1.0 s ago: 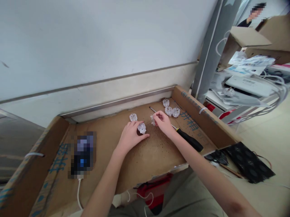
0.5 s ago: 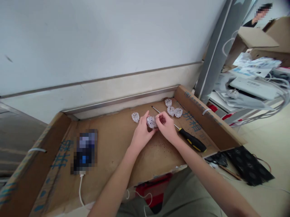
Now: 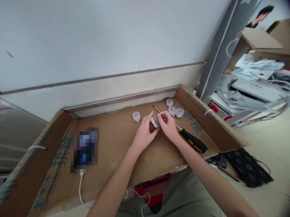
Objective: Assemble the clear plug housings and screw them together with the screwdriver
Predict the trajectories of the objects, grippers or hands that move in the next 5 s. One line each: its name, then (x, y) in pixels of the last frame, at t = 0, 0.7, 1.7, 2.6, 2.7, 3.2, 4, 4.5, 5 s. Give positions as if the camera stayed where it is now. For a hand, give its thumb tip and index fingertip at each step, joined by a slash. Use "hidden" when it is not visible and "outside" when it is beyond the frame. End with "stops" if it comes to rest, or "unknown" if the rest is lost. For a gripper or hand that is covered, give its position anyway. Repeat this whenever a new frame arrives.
white plug body: (154, 122) (150, 119) (149, 117) (151, 117) (151, 117) (151, 117) (152, 117) (152, 118) (152, 119)
clear plug cover: (158, 119) (157, 118) (152, 118) hidden hidden hidden hidden hidden hidden
left hand: (158, 129)/(154, 113) (151, 125)/(151, 113) (151, 122)/(150, 113) (149, 119)/(149, 113) (150, 119)/(150, 114) (151, 118)/(151, 114) (149, 117)/(149, 114) (147, 117)/(150, 118) (149, 118)/(150, 119)
right hand: (158, 115)/(157, 115) (158, 115)/(156, 114) (154, 119)/(153, 117) (153, 118)/(151, 115) (153, 117)/(151, 115) (153, 119)/(151, 116) (154, 117)/(152, 114) (154, 117)/(151, 118) (154, 117)/(151, 119)

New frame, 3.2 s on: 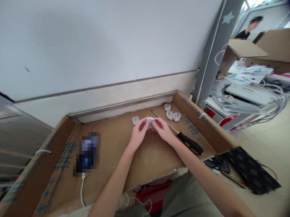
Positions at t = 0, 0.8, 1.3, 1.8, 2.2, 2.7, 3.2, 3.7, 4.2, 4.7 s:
white plug body: (150, 122) (150, 121) (150, 122) (151, 123) (150, 122) (137, 118) (133, 119) (129, 121) (126, 121) (126, 121)
black and yellow screwdriver: (179, 134) (179, 134) (179, 134) (179, 134) (179, 134) (179, 134) (179, 134) (180, 135) (233, 139) (189, 124)
left hand: (149, 123)/(149, 119) (147, 122)/(148, 119) (146, 122)/(148, 122) (148, 122)/(149, 123) (150, 124)/(149, 121) (136, 119)/(134, 117) (130, 117)/(132, 118) (127, 120)/(127, 119) (123, 121)/(123, 120) (122, 120)/(123, 120)
right hand: (152, 123)/(150, 121) (153, 122)/(151, 119) (153, 122)/(150, 123) (153, 121)/(150, 123) (153, 121)/(151, 122) (156, 121)/(154, 120) (155, 121)/(156, 121) (196, 153)/(194, 142) (269, 118)/(252, 133) (200, 102)/(197, 115)

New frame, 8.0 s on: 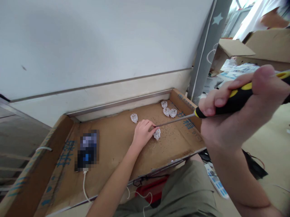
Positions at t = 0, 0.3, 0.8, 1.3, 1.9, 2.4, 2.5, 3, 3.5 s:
black and yellow screwdriver: (217, 105) (213, 97) (210, 100) (203, 100) (189, 97) (169, 90) (168, 91) (168, 92) (160, 92)
left hand: (159, 128)/(154, 128) (160, 130)/(156, 128) (158, 132)/(157, 130) (156, 132)/(157, 131) (156, 132)/(156, 132) (160, 135)/(156, 126) (160, 135)/(158, 125) (160, 131)/(159, 129) (159, 131)/(160, 130)
right hand: (269, 66)/(238, 93) (234, 54)/(219, 81) (225, 62)/(214, 84) (216, 65)/(207, 86) (189, 64)/(192, 81) (172, 64)/(173, 46) (163, 79)/(158, 63) (174, 38)/(171, 55) (150, 81)/(158, 68)

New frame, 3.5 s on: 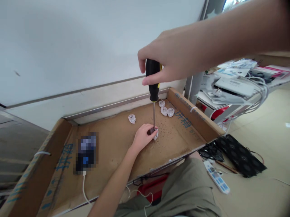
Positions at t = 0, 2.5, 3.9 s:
right hand: (142, 83)/(151, 70) (150, 88)/(138, 75) (158, 89)/(139, 80)

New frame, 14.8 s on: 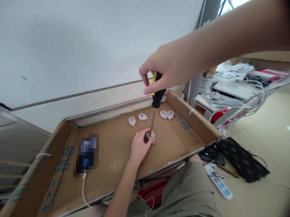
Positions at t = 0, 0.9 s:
left hand: (152, 137)/(151, 130) (140, 139)/(136, 131)
right hand: (148, 95)/(147, 86) (150, 96)/(142, 90)

